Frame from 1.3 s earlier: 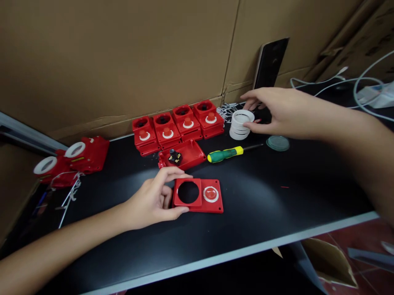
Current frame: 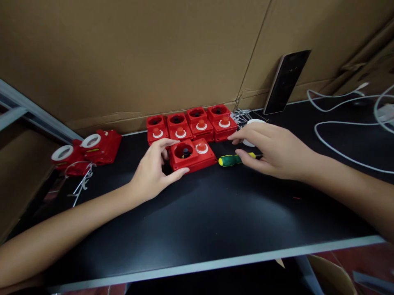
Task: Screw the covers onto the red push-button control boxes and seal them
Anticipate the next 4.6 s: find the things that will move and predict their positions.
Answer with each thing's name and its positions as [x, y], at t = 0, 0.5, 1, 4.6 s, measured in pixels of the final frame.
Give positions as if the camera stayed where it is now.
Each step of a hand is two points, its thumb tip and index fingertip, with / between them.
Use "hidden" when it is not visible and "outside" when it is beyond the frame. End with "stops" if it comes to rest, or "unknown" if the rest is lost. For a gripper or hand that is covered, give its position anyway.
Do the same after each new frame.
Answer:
red box cover with push button: [192, 152] [192, 153] [164, 169] [136, 138]
red box base with switch: [196, 166] [196, 167] [166, 183] [136, 156]
green and yellow screwdriver: [235, 159] [235, 159] [227, 162] [224, 159]
left hand: [185, 169]/[173, 144] [184, 170]/[175, 148] [147, 184]/[147, 172] unknown
right hand: [237, 151]/[228, 144] [231, 158]/[224, 154] [227, 162]/[221, 157] [237, 166]/[218, 167]

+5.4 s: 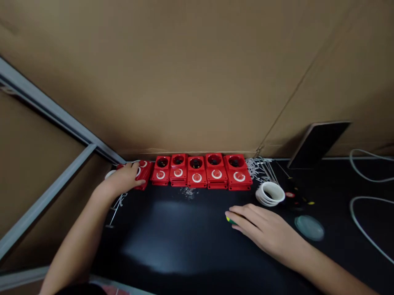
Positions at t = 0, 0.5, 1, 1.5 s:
green and yellow screwdriver: [231, 220] [220, 231] hidden hidden
metal T-shaped hammer on white string: [117, 206] [117, 206] [129, 210] [158, 224]
left hand: [144, 179]/[140, 166] [122, 209]/[121, 200] [123, 222]/[124, 222] [157, 238]/[164, 231]
right hand: [239, 220]/[227, 215] [232, 229]/[217, 223] [223, 227]/[212, 218] [216, 222]/[209, 216]

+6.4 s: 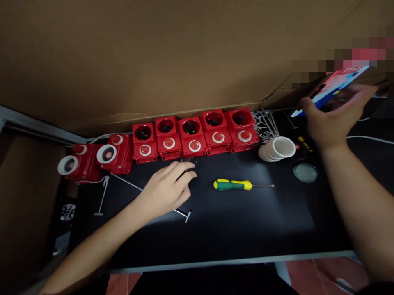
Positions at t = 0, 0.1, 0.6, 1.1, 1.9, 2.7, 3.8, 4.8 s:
metal T-shaped hammer on white string: [180, 213] [180, 213] [180, 213] [187, 219] [193, 204] [184, 209] [210, 201] [185, 200]
left hand: [184, 179]/[194, 176] [184, 176]/[193, 170] [182, 186]/[187, 184] [185, 217]/[185, 221] [191, 208]/[190, 207] [182, 211]/[183, 210] unknown
right hand: [290, 108]/[336, 92] [291, 107]/[336, 91] [292, 85]/[346, 88] unknown

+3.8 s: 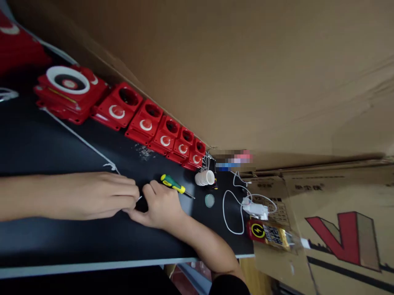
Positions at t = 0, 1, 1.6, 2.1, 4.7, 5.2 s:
metal T-shaped hammer on white string: [138, 199] [120, 185] [128, 183] [126, 187] [128, 182] [127, 183]
right hand: [119, 210]/[142, 199] [120, 191]/[129, 190] [132, 190]/[132, 195] [125, 193]/[122, 197] [141, 178]/[148, 189] [126, 182]/[131, 196]

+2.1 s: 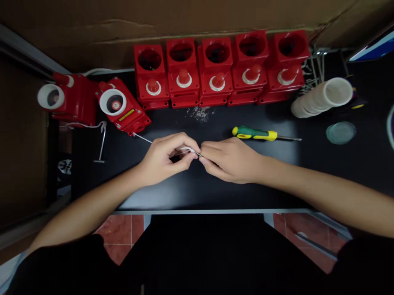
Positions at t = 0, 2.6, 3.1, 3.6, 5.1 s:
right hand: [200, 160]/[201, 163] [204, 145]/[218, 152] [192, 153]/[205, 162] [190, 173]/[193, 168] [194, 150]/[195, 146]

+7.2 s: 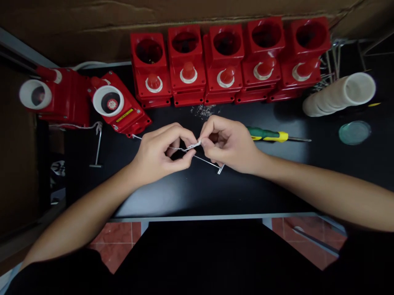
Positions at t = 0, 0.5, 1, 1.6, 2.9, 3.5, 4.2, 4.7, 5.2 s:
metal T-shaped hammer on white string: [206, 161] [198, 159] [198, 157] [197, 157] [194, 157] [193, 164] [199, 166] [198, 168] [196, 164]
left hand: [192, 150]/[193, 147] [189, 148]/[188, 149] [201, 152]/[194, 156] [196, 156]/[196, 154] [189, 150]/[190, 154] [185, 154]/[188, 161] [181, 155]/[184, 156] [187, 147]/[188, 154] [163, 147]/[173, 146]
right hand: [199, 147]/[207, 145] [199, 151]/[207, 149] [198, 154]/[203, 158] [196, 158]/[201, 160] [196, 162]/[203, 156] [192, 162]/[197, 161] [196, 156]/[203, 156] [198, 146]/[211, 148] [208, 140]/[218, 144]

